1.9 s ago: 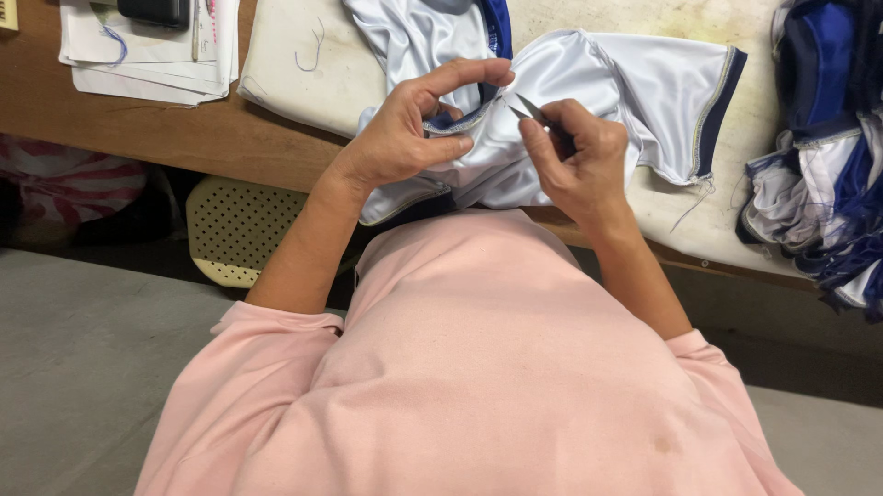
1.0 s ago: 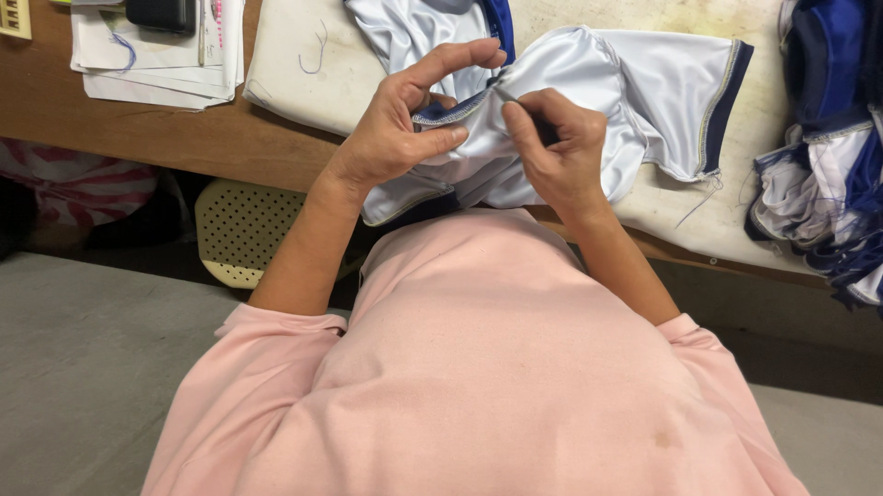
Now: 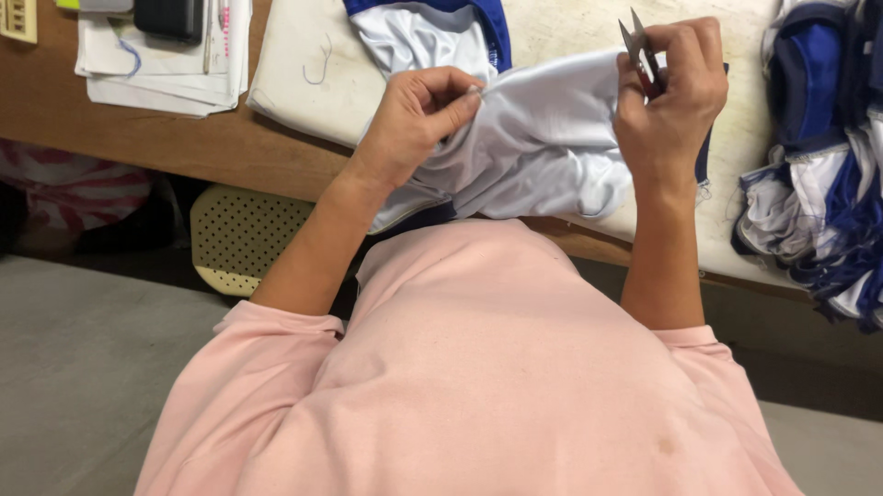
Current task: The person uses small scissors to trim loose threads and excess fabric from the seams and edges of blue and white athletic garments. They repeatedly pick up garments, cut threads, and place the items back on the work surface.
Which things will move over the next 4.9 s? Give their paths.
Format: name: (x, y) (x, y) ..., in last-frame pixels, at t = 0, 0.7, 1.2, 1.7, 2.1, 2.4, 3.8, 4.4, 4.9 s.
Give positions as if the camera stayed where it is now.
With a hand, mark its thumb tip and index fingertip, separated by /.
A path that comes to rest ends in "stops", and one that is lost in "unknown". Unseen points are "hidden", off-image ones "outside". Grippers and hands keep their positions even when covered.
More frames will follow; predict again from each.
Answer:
small dark thread snips: (643, 58) (543, 124) (546, 95) (541, 128) (540, 133) (553, 70) (540, 118) (581, 136) (556, 141)
white and blue athletic shirt: (531, 117) (522, 130) (514, 145) (513, 140) (510, 141) (510, 140) (518, 146) (533, 131) (531, 126)
left hand: (477, 105)/(485, 99) (497, 128)/(496, 128) (489, 139)/(510, 135) (489, 128)/(495, 103) (490, 125)/(495, 100) (478, 119)/(490, 108) (522, 167)/(519, 93) (514, 149)/(519, 98) (524, 149)/(529, 101)
right hand: (639, 64)/(642, 54) (509, 120)/(524, 118) (521, 109)/(529, 112) (520, 130)/(539, 138) (517, 130)/(538, 140) (548, 93)/(531, 104) (541, 122)/(536, 114) (563, 128)/(576, 139) (538, 139)/(566, 142)

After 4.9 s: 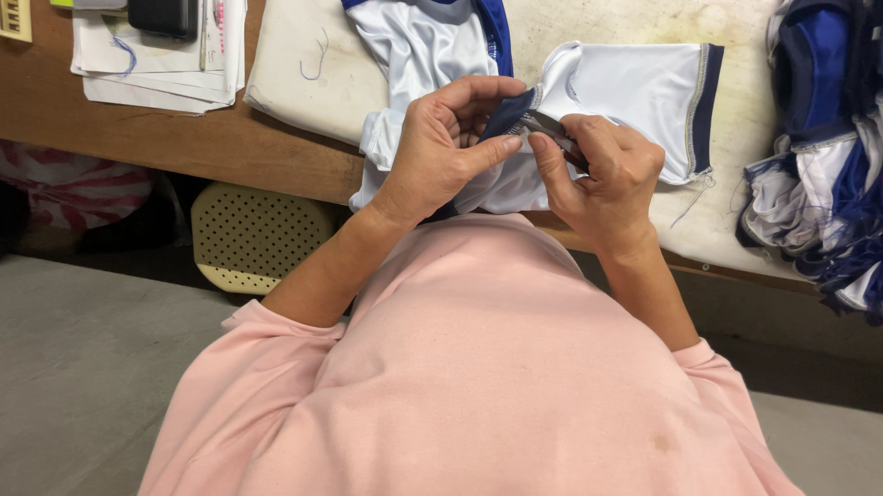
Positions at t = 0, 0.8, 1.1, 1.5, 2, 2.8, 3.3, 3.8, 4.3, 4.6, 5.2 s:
small dark thread snips: (550, 132) (647, 68) (610, 112) (615, 103) (648, 107) (606, 150) (604, 154) (719, 56) (684, 43) (648, 41) (846, 50)
white and blue athletic shirt: (524, 117) (527, 130) (532, 123) (528, 124) (534, 133) (537, 92) (535, 86) (523, 126) (495, 118) (486, 121) (510, 152)
left hand: (518, 140)/(522, 92) (477, 140)/(479, 121) (499, 142)/(504, 125) (493, 152)/(498, 141) (542, 145)/(539, 142) (546, 155)/(586, 113) (551, 153)/(589, 112) (465, 149)/(473, 132) (478, 112)/(461, 98) (458, 114)/(446, 97) (428, 123)/(421, 134)
right hand: (532, 130)/(560, 132) (603, 83)/(601, 90) (583, 94)/(592, 74) (553, 120)/(563, 114) (569, 121)/(584, 109) (580, 145)/(597, 145) (579, 145)/(594, 147) (666, 72)/(662, 80) (647, 50)/(648, 62) (618, 45)/(605, 52) (759, 101)/(747, 96)

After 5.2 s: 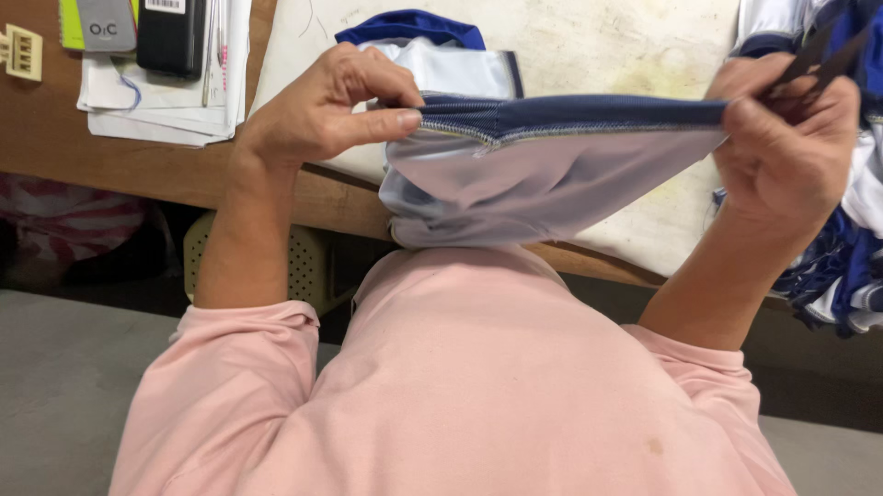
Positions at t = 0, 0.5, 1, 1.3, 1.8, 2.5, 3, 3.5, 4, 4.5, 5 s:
small dark thread snips: (817, 69) (624, 80) (570, 82) (619, 53) (519, 124) (547, 137) (617, 83) (550, 151) (546, 119) (551, 104) (517, 122)
white and blue athletic shirt: (504, 158) (481, 130) (487, 143) (486, 138) (478, 140) (474, 133) (485, 131) (479, 124) (477, 140) stops
left hand: (426, 128)/(419, 139) (482, 100)/(493, 105) (500, 123)/(486, 79) (490, 130)/(515, 111) (490, 137)/(516, 100) (505, 140)/(478, 83) (480, 137)/(472, 92) (499, 139)/(507, 88) (481, 121)/(492, 100) (478, 123)/(488, 134) (477, 119)/(494, 135)
right hand: (739, 114)/(727, 110) (578, 62)/(584, 55) (518, 102)/(525, 100) (598, 66)/(583, 74) (534, 121)/(521, 151) (509, 109)/(507, 109) (577, 84)/(579, 101) (522, 138)/(532, 148) (500, 127)/(506, 125) (513, 112)/(515, 111) (506, 126)/(535, 121)

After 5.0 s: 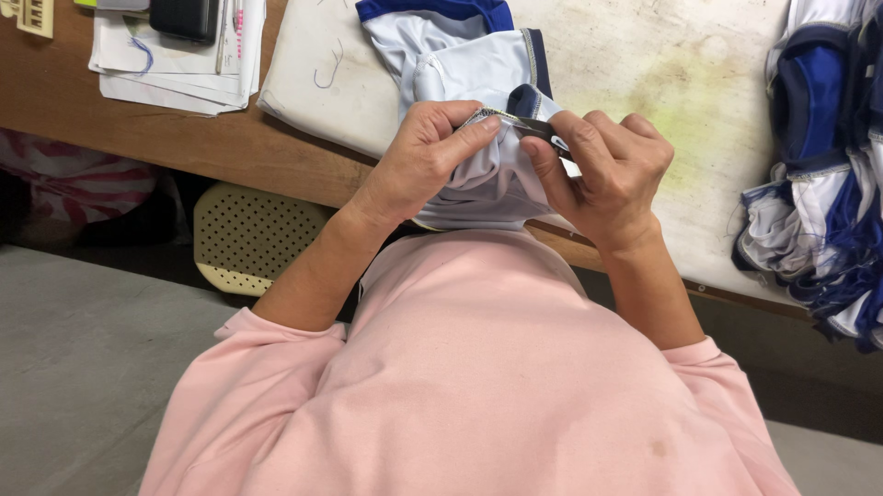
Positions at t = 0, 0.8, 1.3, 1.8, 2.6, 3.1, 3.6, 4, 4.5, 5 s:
small dark thread snips: (535, 128) (570, 142) (586, 83) (526, 117) (521, 121) (518, 125) (601, 158) (693, 123) (659, 149) (677, 123)
white and blue athletic shirt: (490, 145) (488, 144) (491, 138) (488, 139) (488, 140) (489, 141) (489, 132) (517, 109) (540, 90) (534, 76)
left hand: (495, 123)/(511, 140) (510, 128)/(518, 152) (483, 160)/(528, 155) (475, 143)/(509, 104) (472, 145)/(506, 94) (479, 147)/(512, 92) (369, 28)/outside (388, 17)/(398, 22) (386, 59)/(380, 25) (379, 92)/(393, 39)
right hand: (524, 131)/(553, 127) (518, 128)/(534, 130) (549, 103)/(556, 108) (531, 124)/(532, 136) (515, 122)/(516, 129) (514, 128)/(517, 141) (581, 154)/(596, 139) (674, 134)/(671, 123) (650, 148)/(661, 132) (689, 141)/(690, 110)

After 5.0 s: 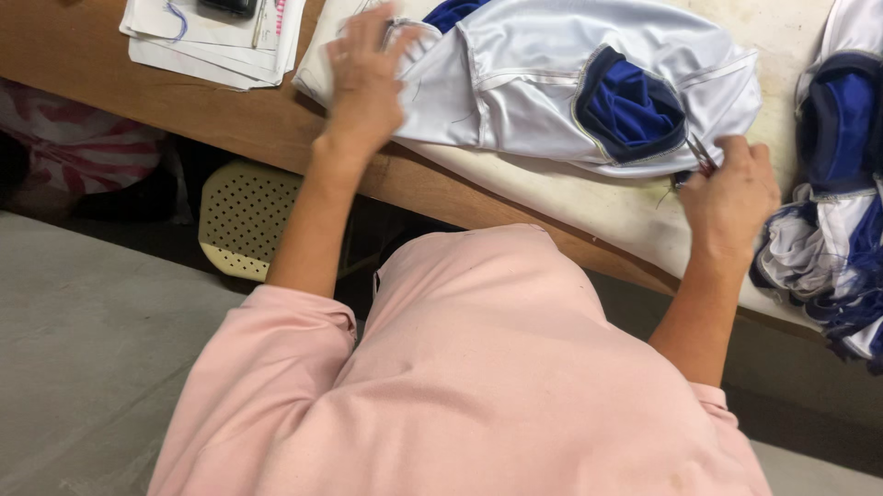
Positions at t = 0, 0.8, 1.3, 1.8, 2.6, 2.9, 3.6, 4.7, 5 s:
small dark thread snips: (701, 156) (556, 70) (538, 65) (562, 59) (569, 92) (564, 76) (526, 126) (567, 135) (552, 132)
white and blue athletic shirt: (559, 90) (541, 94) (571, 92) (603, 96) (602, 95) (599, 86) (584, 100) (584, 98) (584, 91)
right hand: (711, 175)/(717, 144) (537, 72)/(543, 68) (505, 68)/(510, 52) (519, 67)/(508, 71) (518, 117)/(524, 103) (515, 102)/(520, 103) (520, 127)/(524, 134) (526, 139)/(529, 131) (502, 134)/(510, 132)

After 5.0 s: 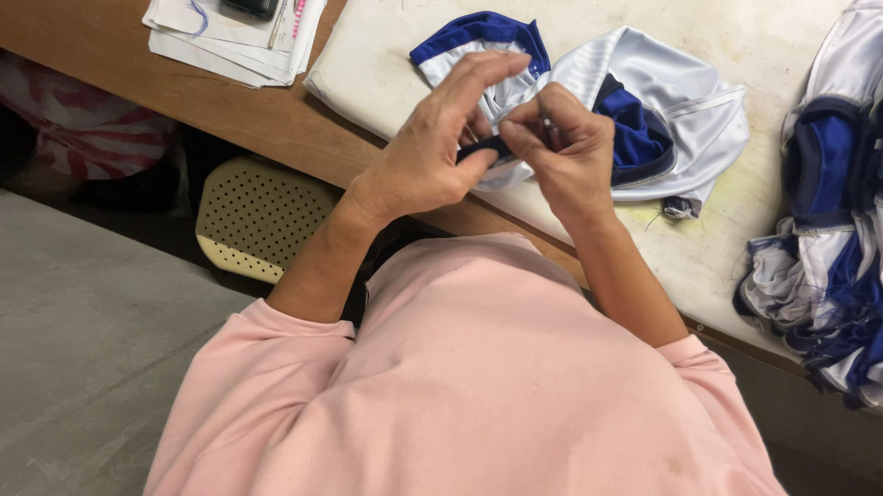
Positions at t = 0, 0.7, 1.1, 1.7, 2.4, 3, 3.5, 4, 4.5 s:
small dark thread snips: (549, 131) (586, 62) (526, 130) (521, 135) (557, 107) (603, 95) (547, 155) (594, 151) (571, 150)
left hand: (485, 149)/(527, 60) (467, 151)/(529, 122) (470, 153)/(530, 109) (465, 157)/(530, 117) (444, 100)/(446, 15) (524, 173)/(521, 133) (531, 165)/(538, 152) (528, 142)/(538, 135) (537, 147)/(547, 142)
right hand: (503, 130)/(510, 129) (578, 81)/(563, 100) (542, 121)/(533, 161) (532, 129)/(533, 162) (513, 123)/(523, 130) (555, 112)/(565, 116) (541, 142)/(547, 137) (578, 138)/(585, 145) (552, 139)/(578, 149)

